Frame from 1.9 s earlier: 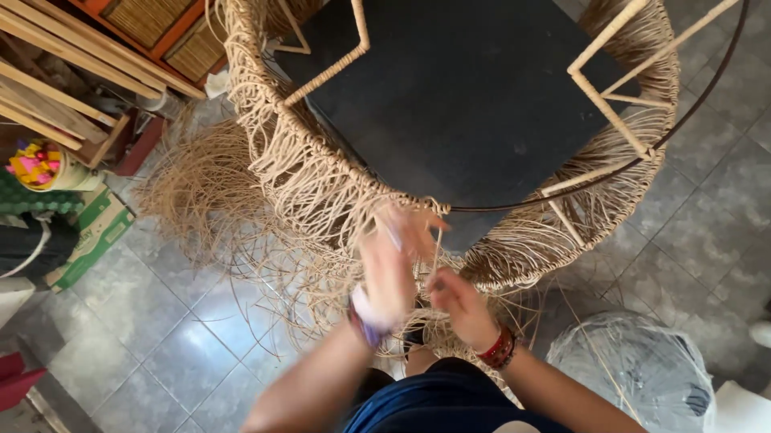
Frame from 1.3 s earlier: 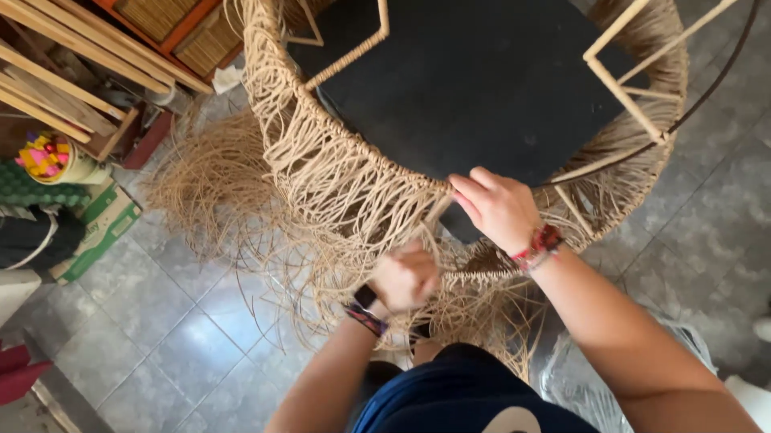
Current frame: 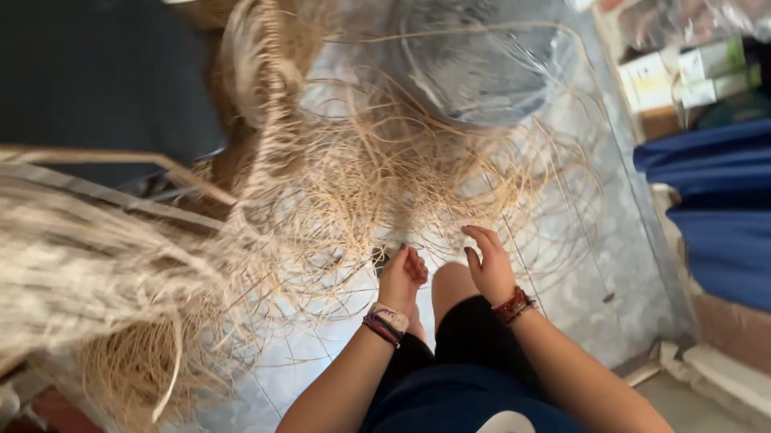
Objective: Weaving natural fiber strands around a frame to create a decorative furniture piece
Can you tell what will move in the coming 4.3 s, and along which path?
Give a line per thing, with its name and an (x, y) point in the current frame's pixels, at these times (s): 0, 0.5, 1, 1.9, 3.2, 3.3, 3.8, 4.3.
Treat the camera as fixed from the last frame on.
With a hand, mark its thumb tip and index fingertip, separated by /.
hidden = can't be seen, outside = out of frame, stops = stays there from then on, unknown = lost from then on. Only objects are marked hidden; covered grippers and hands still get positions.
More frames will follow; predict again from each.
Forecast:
long tan fiber strand: hidden hidden (477, 171) (539, 268) (623, 351) (623, 375) (633, 345) (625, 316)
left hand: (405, 244)/(414, 257) (442, 214)/(444, 223) (434, 215)/(436, 221) (523, 251)/(541, 262) (616, 345)/(630, 351) (623, 413)/(635, 419) (579, 284)/(594, 288) (605, 331)/(611, 338)
right hand: (469, 248)/(464, 230) (484, 208)/(486, 203) (471, 173)/(474, 174) (555, 294)/(558, 309) (653, 358)/(612, 356) (620, 312)/(589, 310) (679, 391)/(663, 396) (636, 326)/(636, 333)

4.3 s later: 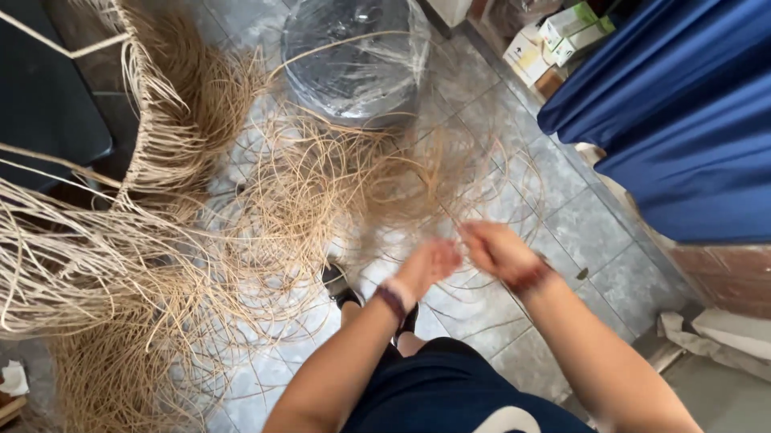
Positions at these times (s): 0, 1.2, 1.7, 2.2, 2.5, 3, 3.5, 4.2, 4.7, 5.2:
long tan fiber strand: (455, 223) (497, 192) (485, 139) (471, 158) (475, 114) (494, 165) (488, 145) (487, 173) (520, 230) (485, 246)
left hand: (444, 244)/(454, 251) (458, 203)/(480, 186) (448, 181)/(453, 154) (438, 100)/(445, 101) (471, 81)/(468, 90) (436, 201)/(434, 207) (490, 84)/(495, 82) (505, 220)/(496, 228) (501, 274)/(499, 286) (438, 172)/(441, 170)
right hand: (466, 229)/(466, 236) (515, 193)/(505, 195) (515, 137)/(496, 131) (503, 171)/(492, 175) (494, 125)/(475, 137) (524, 93)/(498, 91) (499, 161)/(485, 175) (498, 163)/(476, 169) (517, 211)/(491, 212) (510, 285)/(498, 298)

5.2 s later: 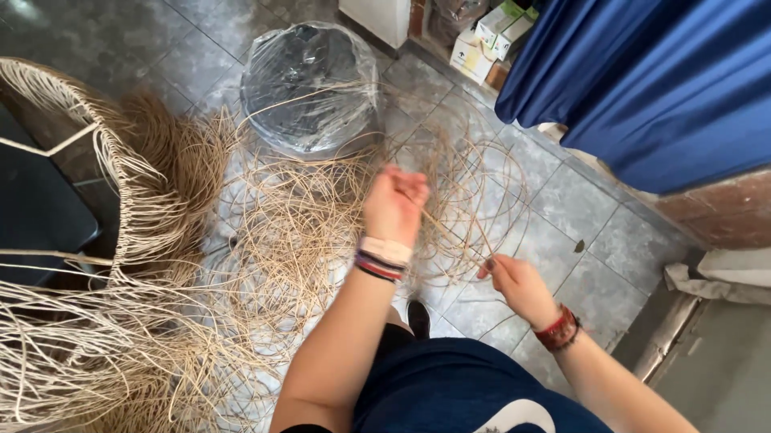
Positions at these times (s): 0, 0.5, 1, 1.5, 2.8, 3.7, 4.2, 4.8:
long tan fiber strand: (455, 231) (467, 219) (450, 221) (508, 274) (292, 325) (137, 369) (60, 309) (36, 260)
left hand: (394, 172)/(396, 170) (474, 226)/(488, 212) (373, 184)/(389, 188) (511, 288)/(499, 277) (243, 398)/(248, 412) outside (45, 345)/(49, 333) (9, 291)/(16, 279)
right hand: (490, 263)/(483, 278) (471, 242)/(463, 267) (547, 261)/(536, 264) (512, 279)/(514, 287) (343, 266)/(347, 265) (164, 315)/(177, 306) (76, 273)/(87, 274) (61, 220)/(57, 238)

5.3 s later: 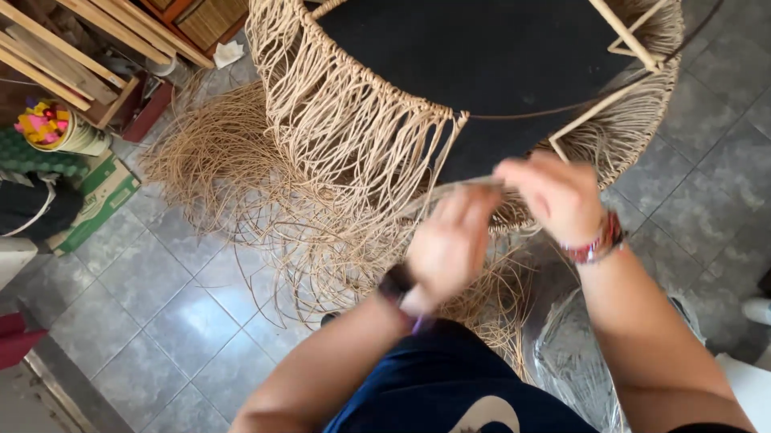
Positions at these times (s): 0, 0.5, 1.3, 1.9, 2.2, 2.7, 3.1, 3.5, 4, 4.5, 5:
long tan fiber strand: (464, 184) (475, 165) (462, 170) (452, 164) (452, 180) (462, 173) (462, 166) (458, 173) (455, 179) (446, 184) (443, 176)
left hand: (483, 218)/(501, 194) (451, 170)/(449, 134) (460, 200)/(470, 195) (457, 197)/(459, 180) (452, 224)/(452, 232) (474, 200)/(476, 202) (473, 244)/(472, 248) (468, 262)/(471, 270) (456, 283)/(450, 299) (452, 242)/(451, 245) (439, 295)/(430, 310)
right hand: (518, 173)/(496, 170) (460, 92)/(458, 92) (467, 203)/(460, 185) (477, 174)/(465, 172) (459, 182)/(458, 181) (466, 168)/(468, 170) (471, 166)/(468, 169) (469, 170)/(465, 171) (458, 177)/(454, 175) stops

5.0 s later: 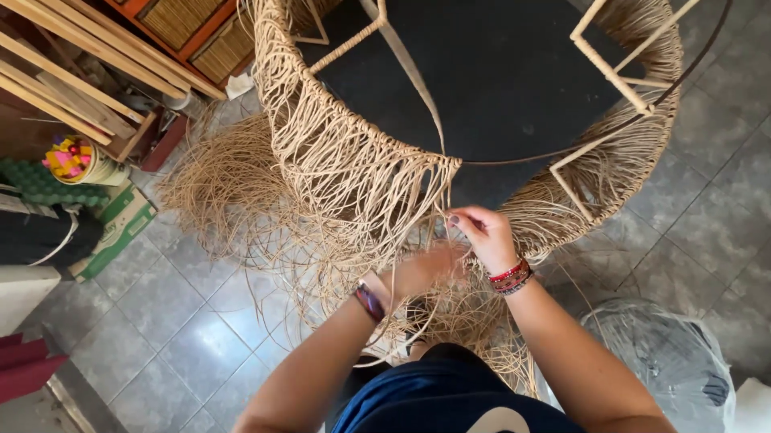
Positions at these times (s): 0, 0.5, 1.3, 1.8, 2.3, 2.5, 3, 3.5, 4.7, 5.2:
long tan fiber strand: (441, 214) (439, 213) (448, 192) (447, 168) (454, 194) (442, 211) (435, 212) (435, 205) hidden hidden
bunch of knotted tan fiber strands: (367, 180) (367, 180) (367, 180) (367, 180) (367, 180) (367, 180) (367, 180) (367, 180) (367, 180) (345, 178)
left hand: (440, 332)/(431, 347) (433, 311)/(416, 322) (453, 155)/(439, 160) (435, 78)/(424, 90) (428, 167)/(425, 168) (453, 252)/(457, 253) (402, 211)/(393, 180) (427, 218)/(417, 218) (324, 128)/(303, 103) (290, 153)/(285, 136)
right hand: (450, 217)/(445, 214) (450, 213)/(445, 212) (469, 219)/(466, 214) (468, 225)/(463, 221) (461, 236)/(447, 238) (434, 252)/(424, 260) (467, 183)/(462, 158) (444, 177)/(451, 161) (457, 204)/(476, 191) (426, 216)/(451, 190)

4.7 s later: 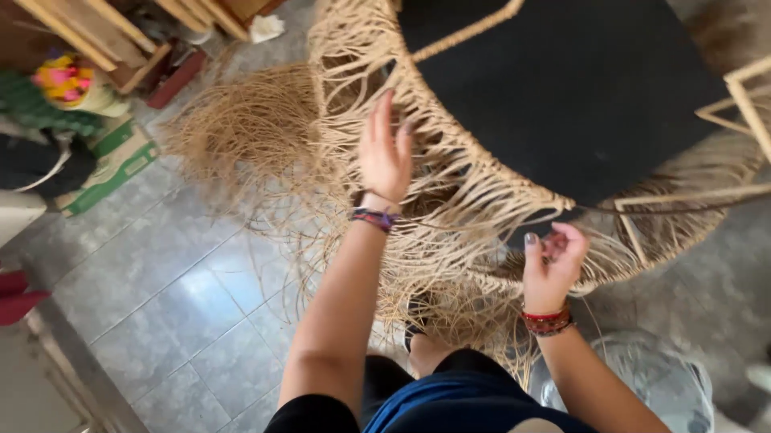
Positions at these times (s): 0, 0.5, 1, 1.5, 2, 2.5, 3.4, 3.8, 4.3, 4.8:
bunch of knotted tan fiber strands: (452, 204) (429, 193) (413, 163) (407, 151) (400, 139) (407, 137) (429, 167) (432, 185) (398, 210) (430, 194)
left hand: (404, 125)/(388, 93) (357, 146)/(356, 124) (360, 136)/(362, 107) (381, 154)/(383, 111) (402, 119)/(407, 84) (400, 124)/(403, 94) (382, 211)/(400, 159) (378, 250)/(384, 196) (374, 270)/(363, 225) (389, 214)/(399, 206)
right hand: (533, 235)/(558, 225) (479, 231)/(511, 208) (474, 234)/(488, 223) (452, 221)/(474, 213) (445, 216)/(461, 208) (444, 220)/(462, 206) (439, 219)/(450, 211) (393, 240)/(400, 242) (352, 258)/(370, 244) (367, 239)/(403, 225)

